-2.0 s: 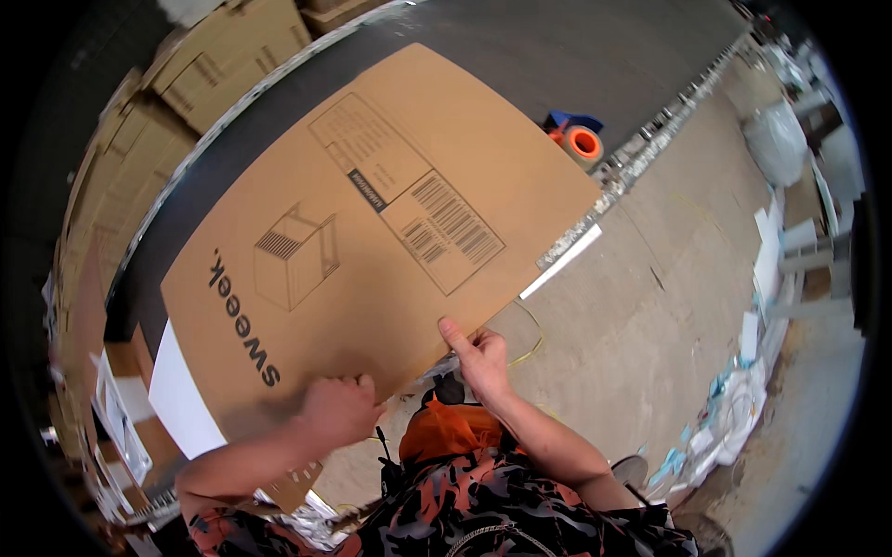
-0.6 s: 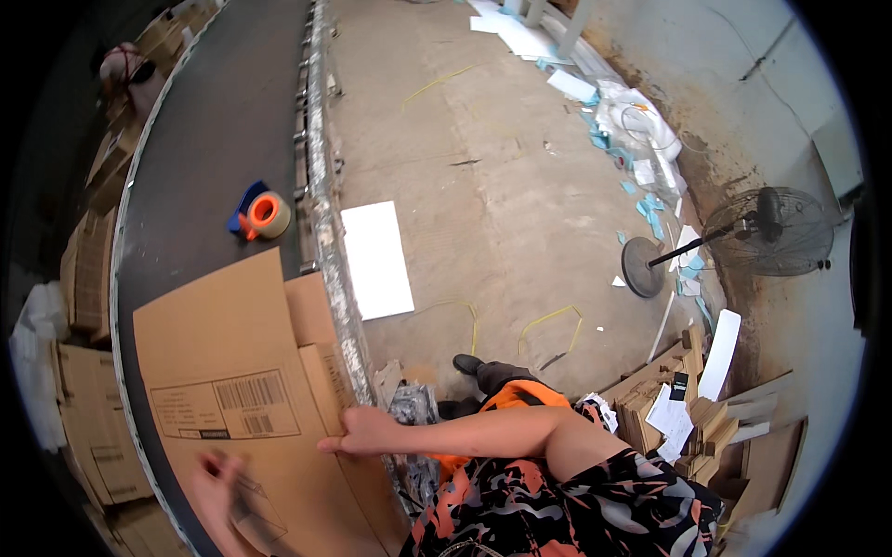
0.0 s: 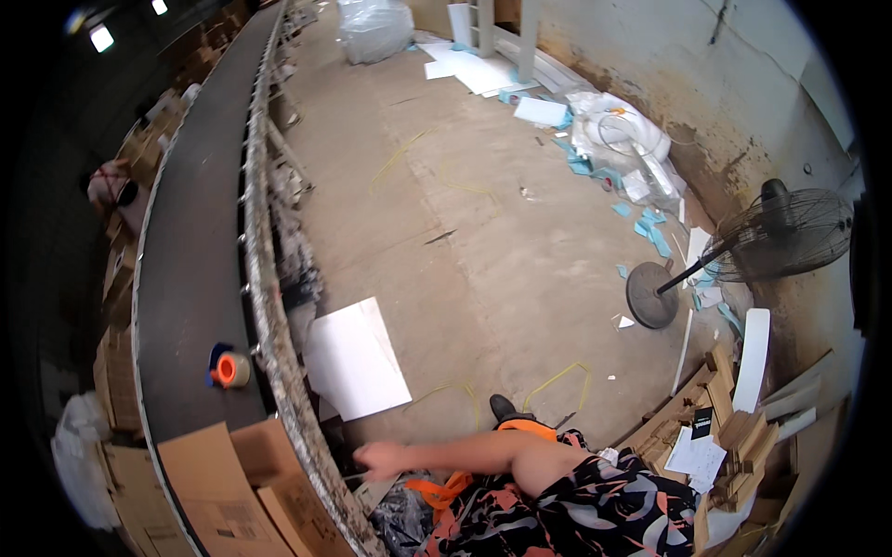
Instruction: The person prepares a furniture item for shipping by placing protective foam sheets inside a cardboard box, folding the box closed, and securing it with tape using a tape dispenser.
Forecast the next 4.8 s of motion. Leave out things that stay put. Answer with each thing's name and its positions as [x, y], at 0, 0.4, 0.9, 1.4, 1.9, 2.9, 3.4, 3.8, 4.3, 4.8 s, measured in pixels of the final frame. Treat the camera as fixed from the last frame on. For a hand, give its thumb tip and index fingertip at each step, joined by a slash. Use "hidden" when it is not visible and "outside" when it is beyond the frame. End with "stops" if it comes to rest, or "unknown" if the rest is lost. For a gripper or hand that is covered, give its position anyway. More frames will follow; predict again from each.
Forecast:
white foam sheet: [620, 125] [620, 125] [620, 125] [620, 125] [620, 125] [620, 125] [629, 136] [645, 76] [655, 47] [628, 22]
left hand: [334, 554]/[301, 550] [375, 426]/[353, 427] [385, 315]/[373, 318] [461, 195]/[459, 195] [478, 167]/[474, 171] [546, 131]/[540, 138] [552, 131]/[548, 135] [539, 119]/[537, 122] [663, 62]/[664, 61] [627, 1]/[624, 2]
right hand: [378, 476]/[377, 464] [595, 342]/[599, 341] [603, 335]/[607, 338] [614, 255]/[615, 261] [639, 206]/[642, 213] [633, 152]/[635, 158] [648, 163]/[649, 167] [666, 94]/[665, 92] [665, 41]/[671, 43] [658, 25]/[660, 23]

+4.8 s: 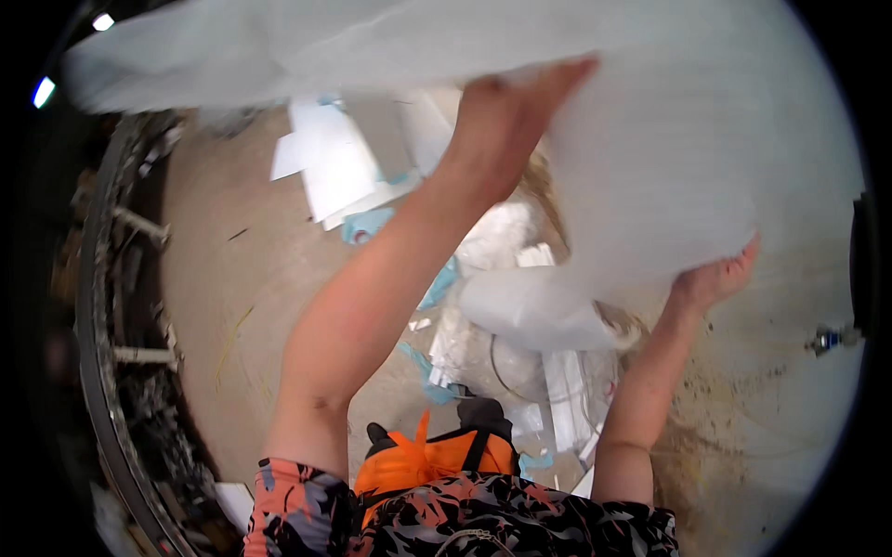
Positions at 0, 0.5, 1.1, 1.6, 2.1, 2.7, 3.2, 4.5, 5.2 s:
white foam sheet: [599, 125] [273, 405] [211, 502] outside outside outside outside [143, 495] outside
left hand: [594, 115]/[582, 92] [232, 443]/[234, 423] [209, 519]/[210, 507] outside outside outside outside outside outside
right hand: [704, 224]/[718, 202] [286, 422]/[272, 372] [201, 530]/[183, 520] outside outside outside outside [148, 537]/[144, 527] outside

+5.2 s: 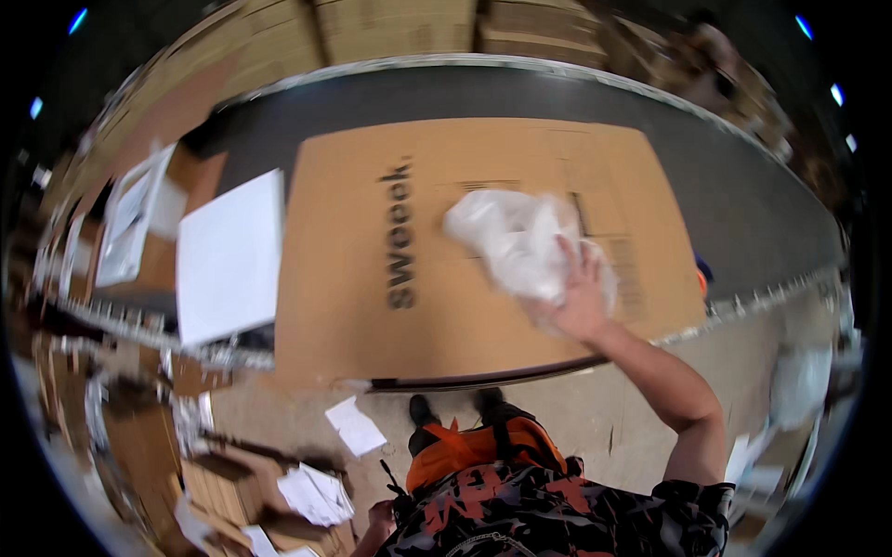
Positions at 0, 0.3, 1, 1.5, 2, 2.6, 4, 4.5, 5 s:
white foam sheet: [523, 244] [279, 278] [291, 192] [605, 143] [278, 420] [332, 480] [359, 430] [353, 393] [349, 401]
left hand: [396, 507]/[396, 502] [398, 498]/[399, 495] [389, 494]/[388, 492] [370, 479]/[372, 480] [349, 477]/[339, 432] [365, 469]/[366, 464] [395, 434]/[394, 431] [394, 372]/[392, 371] [372, 458]/[377, 457]
right hand: [523, 305]/[540, 247] [328, 306]/[311, 264] [324, 207]/[325, 168] [653, 169]/[618, 140] [369, 426]/[354, 384] [398, 473]/[376, 450] [413, 415]/[409, 406] [451, 447]/[444, 434] [503, 438]/[503, 428]

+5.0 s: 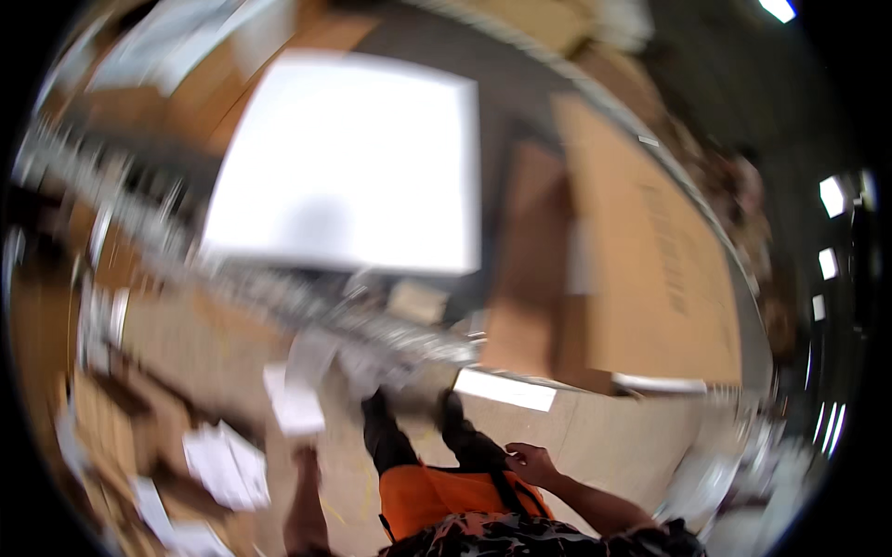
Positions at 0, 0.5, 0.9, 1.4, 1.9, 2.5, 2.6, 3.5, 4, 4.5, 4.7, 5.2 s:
brown sweeek cardboard box: [627, 265] [627, 265] [655, 288] [648, 294] [660, 305] [674, 300] [684, 307] [675, 305] [676, 300] [695, 311] [689, 305] [688, 309]
orange and blue tape dispenser: [699, 357] [699, 357] [699, 357] [699, 357] [699, 357] [699, 357] [699, 357] [699, 357] [700, 359] [710, 431] [740, 363] [682, 401]
left hand: [308, 438]/[313, 438] [436, 409]/[407, 364] [606, 399]/[617, 343] [610, 392]/[610, 347] [627, 400]/[659, 362] [651, 385]/[669, 355] [678, 329]/[682, 306] [665, 397]/[687, 344] [665, 394]/[679, 363] [670, 395]/[695, 366] [671, 389]/[699, 362] [667, 391]/[692, 368]
right hand: [507, 459]/[505, 447] [630, 408]/[642, 398] [670, 393]/[691, 369] [658, 402]/[673, 382] [659, 399]/[670, 381] [688, 374]/[693, 363] [688, 376]/[693, 364] [692, 386]/[692, 376] [704, 362]/[714, 350] [707, 433]/[715, 423] [740, 375]/[744, 354] [682, 417]/[681, 408]

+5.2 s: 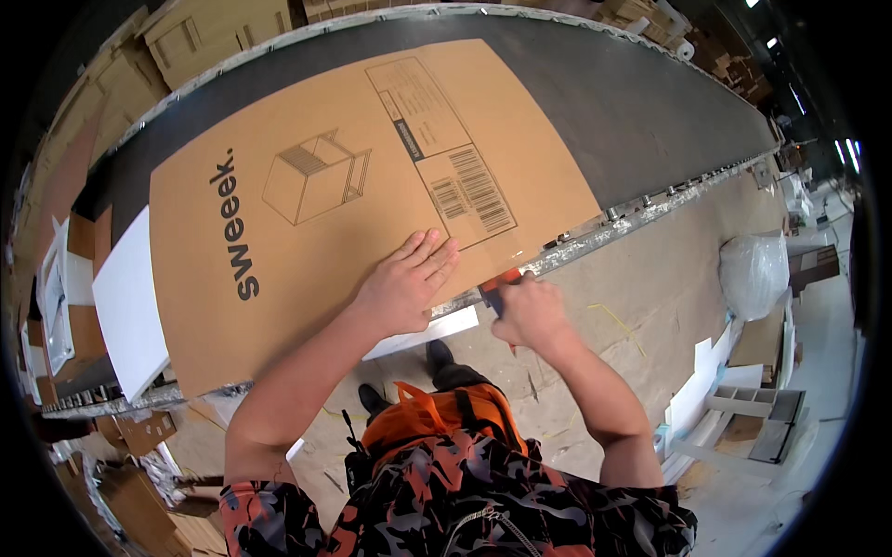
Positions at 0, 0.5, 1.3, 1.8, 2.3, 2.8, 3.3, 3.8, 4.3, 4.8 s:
brown sweeek cardboard box: [362, 202] [336, 213] [335, 212] [325, 218] [343, 220] [360, 220] [360, 220] [360, 220] [452, 167] [491, 162]
orange and blue tape dispenser: [505, 292] [481, 307] [424, 339] [335, 274] [394, 333] [432, 359] [494, 269] [485, 268] [497, 265] [550, 248]
left hand: [424, 311]/[452, 257] [334, 349]/[329, 291] [348, 348]/[338, 297] [312, 357]/[290, 323] [308, 352]/[285, 319] [373, 388]/[388, 384] [301, 372]/[299, 375] [280, 355]/[242, 374] [335, 326]/[312, 300] [550, 249]/[523, 197]
right hand: [508, 320]/[510, 303] [472, 329]/[472, 290] [415, 369]/[417, 350] [295, 299]/[309, 271] [373, 395]/[372, 368] [479, 393]/[429, 404] [536, 304]/[492, 308] [520, 308]/[477, 297] [576, 272]/[551, 261] [588, 255]/[581, 245]

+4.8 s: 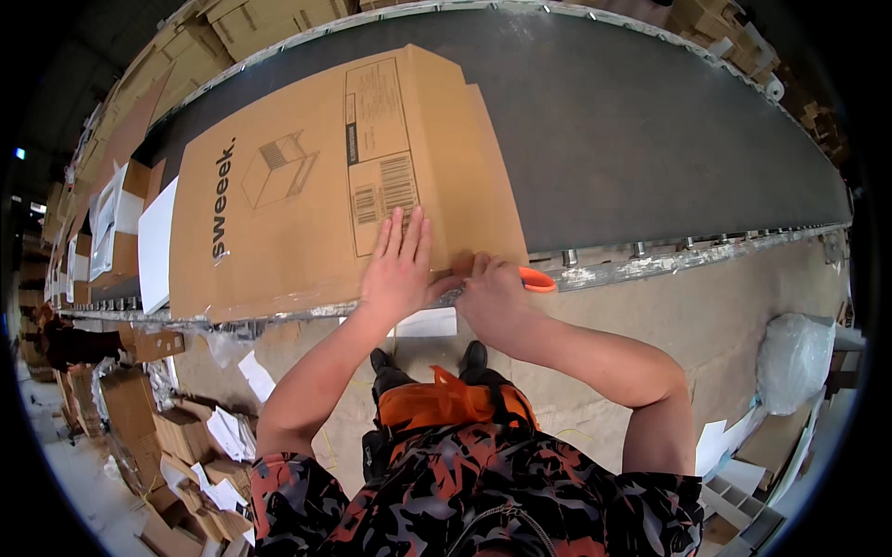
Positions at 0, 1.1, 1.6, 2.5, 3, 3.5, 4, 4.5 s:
brown sweeek cardboard box: [334, 188] [272, 180] [340, 163] [388, 234] [373, 278] [427, 267] [445, 245] [379, 230]
orange and blue tape dispenser: [523, 281] [500, 180] [391, 158] [391, 158] [391, 158] [391, 158] [391, 158] [412, 165]
left hand: [451, 284]/[422, 222] [285, 232]/[274, 205] [377, 225]/[364, 212] [381, 332]/[336, 292] [373, 373]/[329, 323] [399, 356]/[391, 305] [459, 360]/[442, 297] [506, 316]/[521, 297]
right hand: [494, 304]/[492, 290] [404, 210]/[411, 149] [460, 89]/[478, 68] [562, 186]/[588, 184] [531, 345]/[553, 297] [489, 333]/[499, 311] [547, 305]/[533, 305] [365, 212]/[419, 191]

